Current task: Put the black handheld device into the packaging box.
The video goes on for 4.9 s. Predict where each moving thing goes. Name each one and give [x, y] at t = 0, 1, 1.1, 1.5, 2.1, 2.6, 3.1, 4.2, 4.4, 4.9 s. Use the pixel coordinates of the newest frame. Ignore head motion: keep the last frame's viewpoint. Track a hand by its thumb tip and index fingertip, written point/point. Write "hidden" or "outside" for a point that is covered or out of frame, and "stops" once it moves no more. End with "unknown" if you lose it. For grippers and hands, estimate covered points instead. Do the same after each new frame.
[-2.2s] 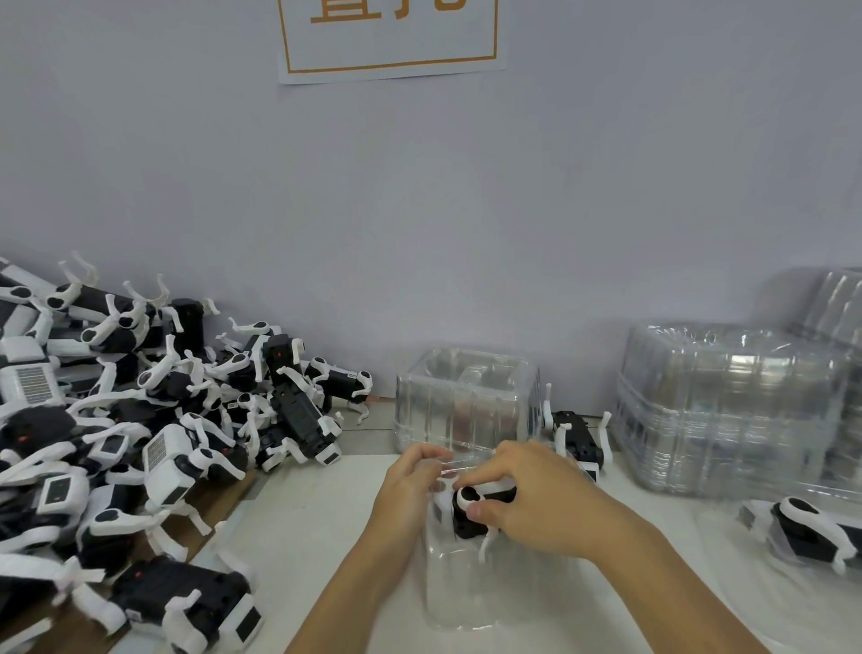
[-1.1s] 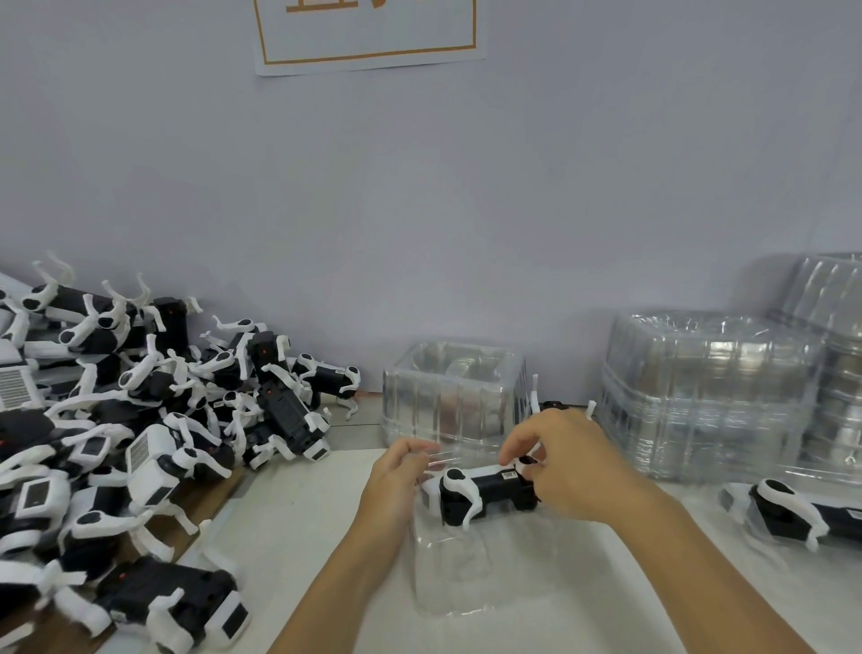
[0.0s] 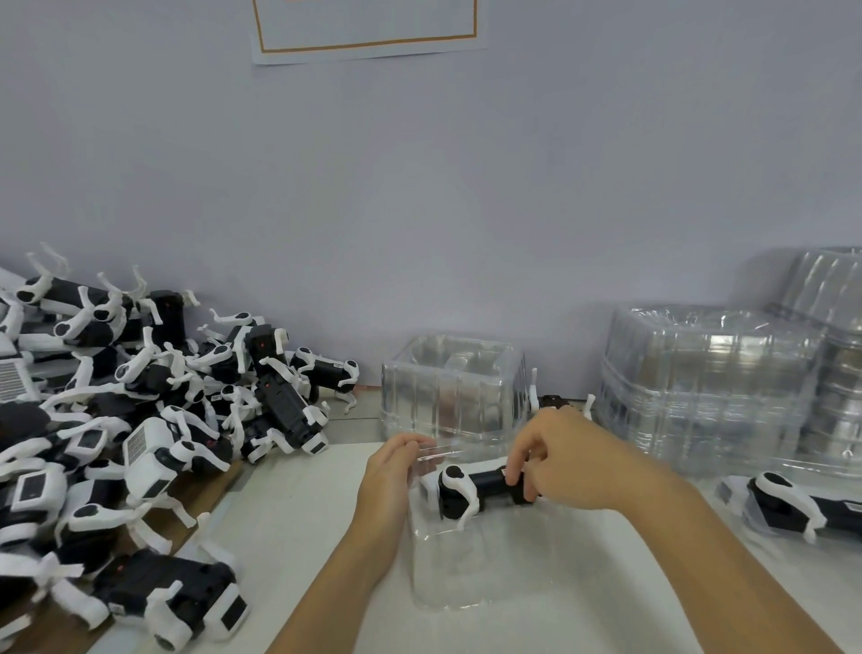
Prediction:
black and white robot dog device: [485, 488] [481, 486] [480, 486] [478, 489] [480, 490] [490, 483] [492, 482] [472, 337] [471, 335] [436, 316]
clear plastic packaging tray: [485, 533] [484, 530] [483, 530] [484, 530] [481, 532] [486, 526] [485, 525] [494, 358] [493, 355] [443, 324]
left hand: [412, 452]/[434, 450] [410, 453]/[434, 449] [410, 451]/[434, 448] [412, 452]/[435, 451] [407, 444]/[430, 442] [517, 476]/[501, 463] [535, 525]/[503, 462] [523, 410]/[465, 342] [523, 407]/[463, 340] [418, 301]/[436, 314]
right hand: [542, 472]/[509, 492] [510, 482]/[465, 502] [515, 481]/[467, 504] [449, 464]/[431, 457] [473, 459]/[452, 456] [514, 436]/[491, 438] [511, 430]/[489, 432] [551, 330]/[546, 285] [558, 319]/[547, 285] [538, 328]/[517, 313]

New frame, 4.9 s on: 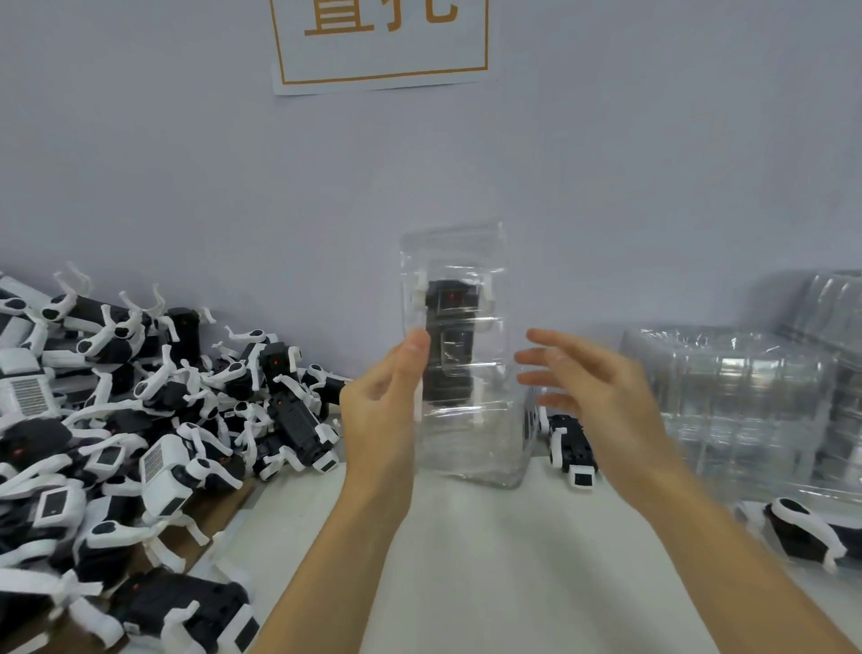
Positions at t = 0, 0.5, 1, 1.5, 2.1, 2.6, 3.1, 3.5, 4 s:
black and white robot dog device: [451, 340] [424, 349] [420, 350] [423, 351] [451, 367] [489, 385] [490, 395] [541, 478] [550, 515]
clear plastic packaging tray: [458, 348] [408, 355] [404, 355] [405, 355] [435, 371] [476, 394] [488, 421] [555, 518] [553, 554]
left hand: [435, 327]/[450, 337] [353, 347]/[433, 363] [342, 354]/[419, 358] [343, 355]/[416, 358] [381, 354]/[444, 375] [428, 378]/[479, 381] [478, 389]/[484, 376] [567, 541]/[535, 457] [506, 450]/[477, 428]
right hand: [550, 351]/[528, 336] [455, 410]/[447, 370] [445, 418]/[443, 375] [453, 416]/[446, 380] [501, 360]/[489, 340] [515, 347]/[520, 317] [548, 366]/[536, 346] [545, 399]/[540, 394] [579, 487]/[548, 448]

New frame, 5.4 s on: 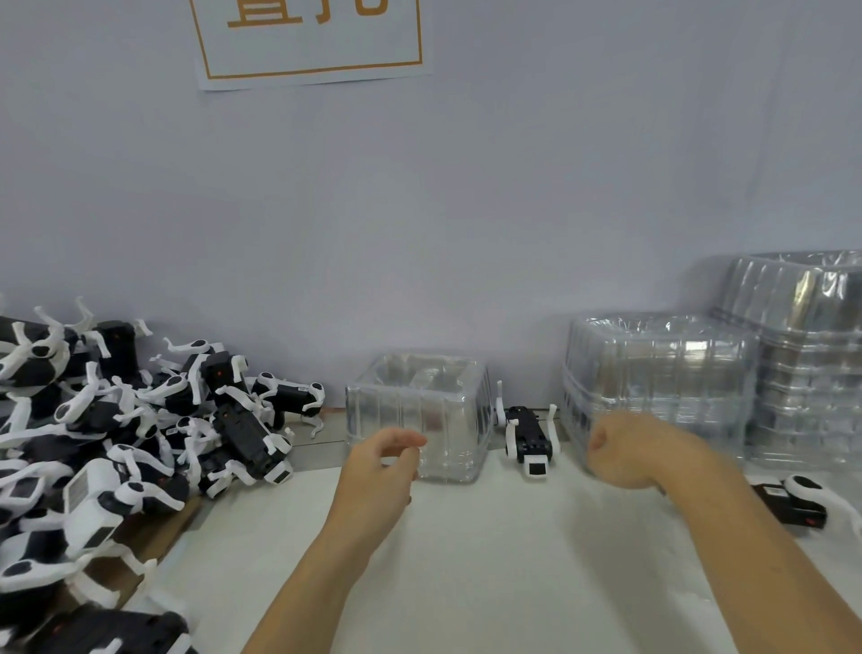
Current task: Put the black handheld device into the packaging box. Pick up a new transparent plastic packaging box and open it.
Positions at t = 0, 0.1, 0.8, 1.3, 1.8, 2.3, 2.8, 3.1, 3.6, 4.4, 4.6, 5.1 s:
black and white robot dog device: [774, 502] [796, 505] [752, 499] stops
clear plastic packaging tray: [761, 539] [773, 541] [738, 539] stops
stack of clear plastic trays: [420, 415] [420, 415] [415, 411] [411, 421] [430, 435] [422, 388] [409, 403] [421, 409] [425, 412] stops
left hand: [407, 448]/[428, 439] [406, 449]/[427, 438] [410, 453]/[429, 444] [415, 468]/[436, 468] [414, 470]/[430, 470] [415, 417]/[396, 434] [418, 426]/[396, 423] [417, 435]/[408, 419] [413, 437]/[419, 423] [414, 436]/[408, 416] [406, 442]/[415, 426] [417, 460]/[429, 420]
right hand: [605, 456]/[604, 470] [615, 454]/[617, 464] [439, 444]/[446, 386] [426, 447]/[436, 421] [445, 430]/[453, 420] [481, 389]/[475, 414] [449, 431]/[460, 448] [440, 441]/[450, 418] [437, 409]/[453, 394] [442, 421]/[447, 404] [426, 423]/[445, 403] [416, 435]/[469, 375]

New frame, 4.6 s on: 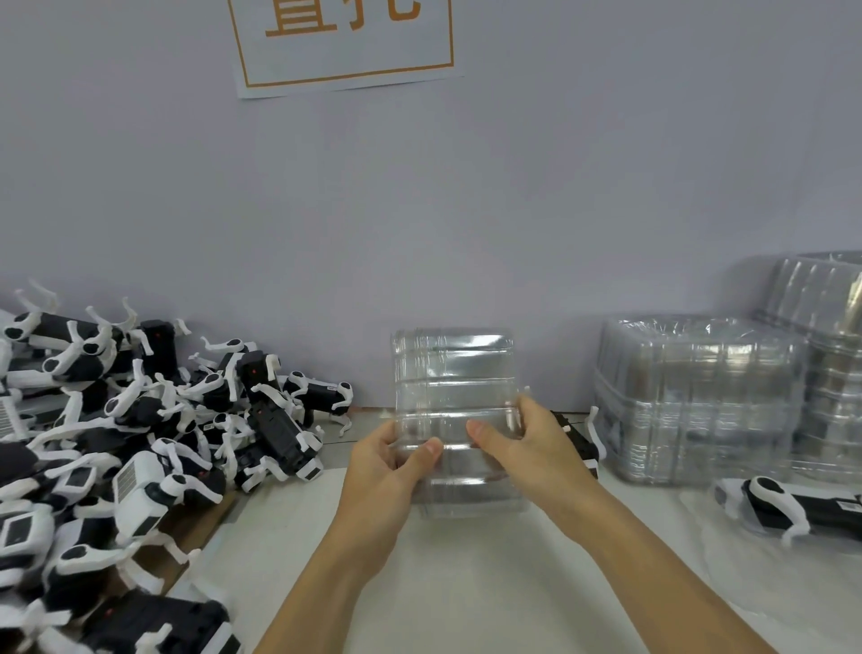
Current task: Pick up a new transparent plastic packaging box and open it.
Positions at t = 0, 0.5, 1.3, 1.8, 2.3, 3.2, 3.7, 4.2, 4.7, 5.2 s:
stack of clear plastic trays: [458, 417] [462, 416] [401, 433] [424, 444] [445, 437] [457, 448] stops
clear plastic packaging tray: hidden hidden [558, 350] [556, 354] [563, 347] [450, 359] [455, 373] [458, 393] [570, 333] [579, 304]
clear plastic packaging tray: hidden hidden hidden hidden hidden hidden hidden hidden [342, 344] [420, 384]
left hand: [438, 443]/[447, 427] [449, 461]/[462, 422] [406, 481]/[406, 465] [414, 456]/[400, 474] [417, 462]/[379, 448] [428, 367]/[452, 369] [426, 366]/[467, 369] [431, 386]/[451, 385] [296, 355]/[307, 342] [423, 413]/[438, 421]
right hand: [458, 424]/[476, 405] [449, 436]/[501, 376] [550, 363]/[579, 331] [548, 370]/[576, 342] [533, 354]/[583, 285] [425, 390]/[476, 292] [442, 382]/[459, 330] [456, 370]/[479, 338] [608, 314]/[603, 294] [642, 284]/[621, 266]

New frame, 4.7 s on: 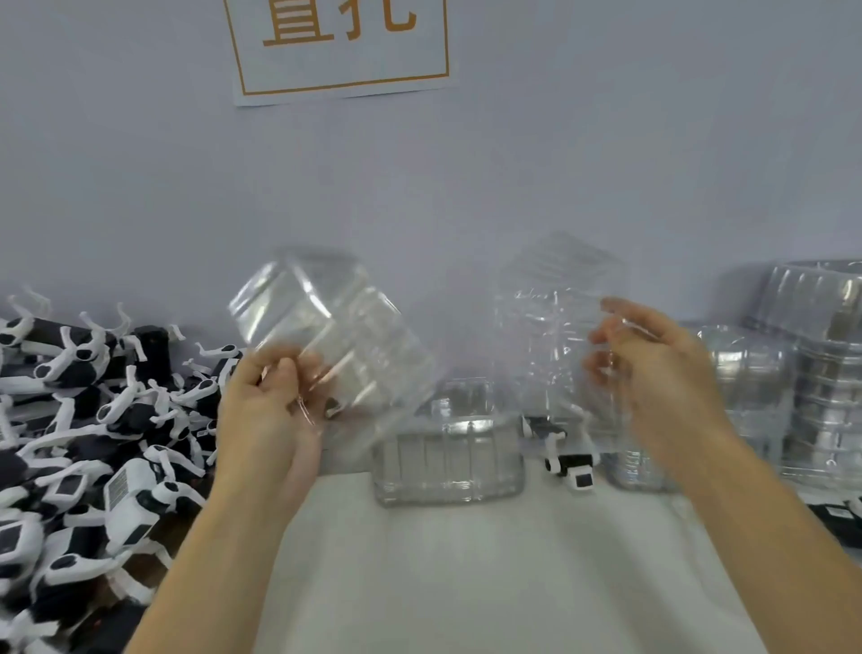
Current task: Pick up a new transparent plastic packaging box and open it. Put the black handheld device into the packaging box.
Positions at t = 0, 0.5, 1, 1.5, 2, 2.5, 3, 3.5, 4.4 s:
clear plastic packaging tray: [563, 340] [572, 312] [509, 365] [433, 373] [440, 373] [461, 455] [447, 568] [447, 572] [452, 577]
clear plastic packaging tray: [337, 351] [415, 390] [446, 402] stops
black and white robot dog device: [276, 444] [276, 444] [276, 444] [276, 444] [276, 444] [276, 444] [273, 439] [285, 455] [385, 382]
left hand: [291, 362]/[302, 349] [418, 420]/[433, 427] [368, 386]/[385, 401] [379, 358]/[368, 327] [356, 357]/[353, 312] [291, 388]/[296, 392] [341, 465]/[321, 430] [265, 440]/[285, 430] [310, 331]/[322, 318]
right hand: [601, 321]/[595, 302] [634, 292]/[613, 274] [543, 333]/[530, 306] [404, 443]/[387, 396] [501, 328]/[516, 292] [512, 407]/[518, 426] [481, 480]/[506, 491] [480, 487]/[498, 477] [413, 445]/[417, 316]

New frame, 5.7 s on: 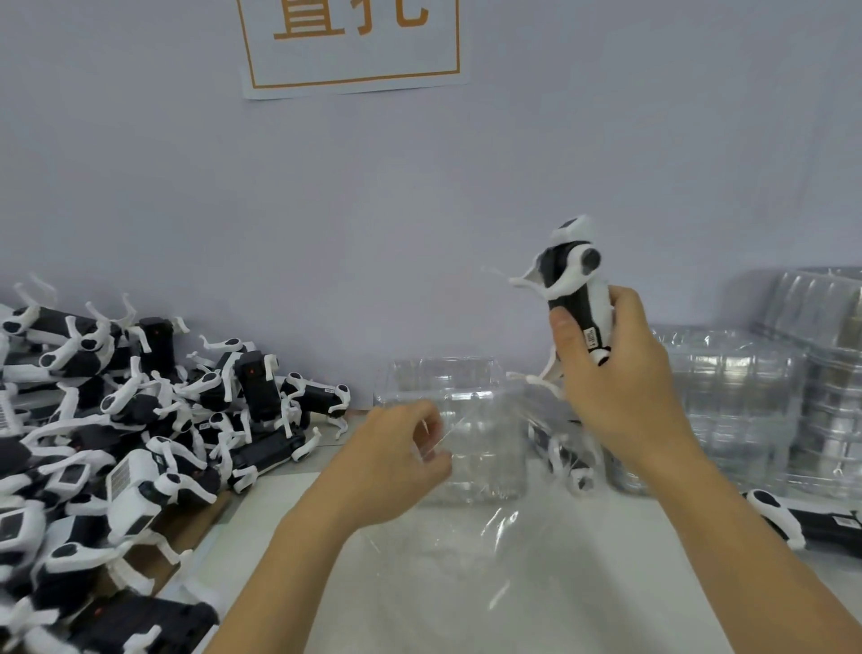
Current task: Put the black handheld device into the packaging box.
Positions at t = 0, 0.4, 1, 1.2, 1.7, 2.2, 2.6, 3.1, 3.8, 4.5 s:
clear plastic packaging tray: [451, 546] [441, 392] [382, 383] [407, 376] [435, 404] [476, 481] [519, 553] [470, 566] [474, 562] [470, 553]
black and white robot dog device: [576, 299] [662, 275] [497, 327] [515, 327] [579, 331] [607, 329] [572, 338] [536, 378] [463, 464] [471, 491]
left hand: [448, 452]/[437, 447] [388, 390]/[341, 313] [340, 404]/[270, 355] [355, 379]/[301, 362] [374, 391]/[367, 373] [424, 433]/[420, 420] [450, 475]/[426, 483] [407, 469]/[381, 475] [405, 468]/[405, 478] [389, 460]/[400, 483]
right hand: [559, 308]/[574, 306] [656, 257]/[642, 281] [503, 322]/[454, 324] [518, 316]/[473, 333] [588, 314]/[537, 325] [601, 321]/[585, 346] [563, 332]/[556, 357] [533, 380]/[525, 360] [463, 467]/[447, 444] [467, 505]/[454, 483]

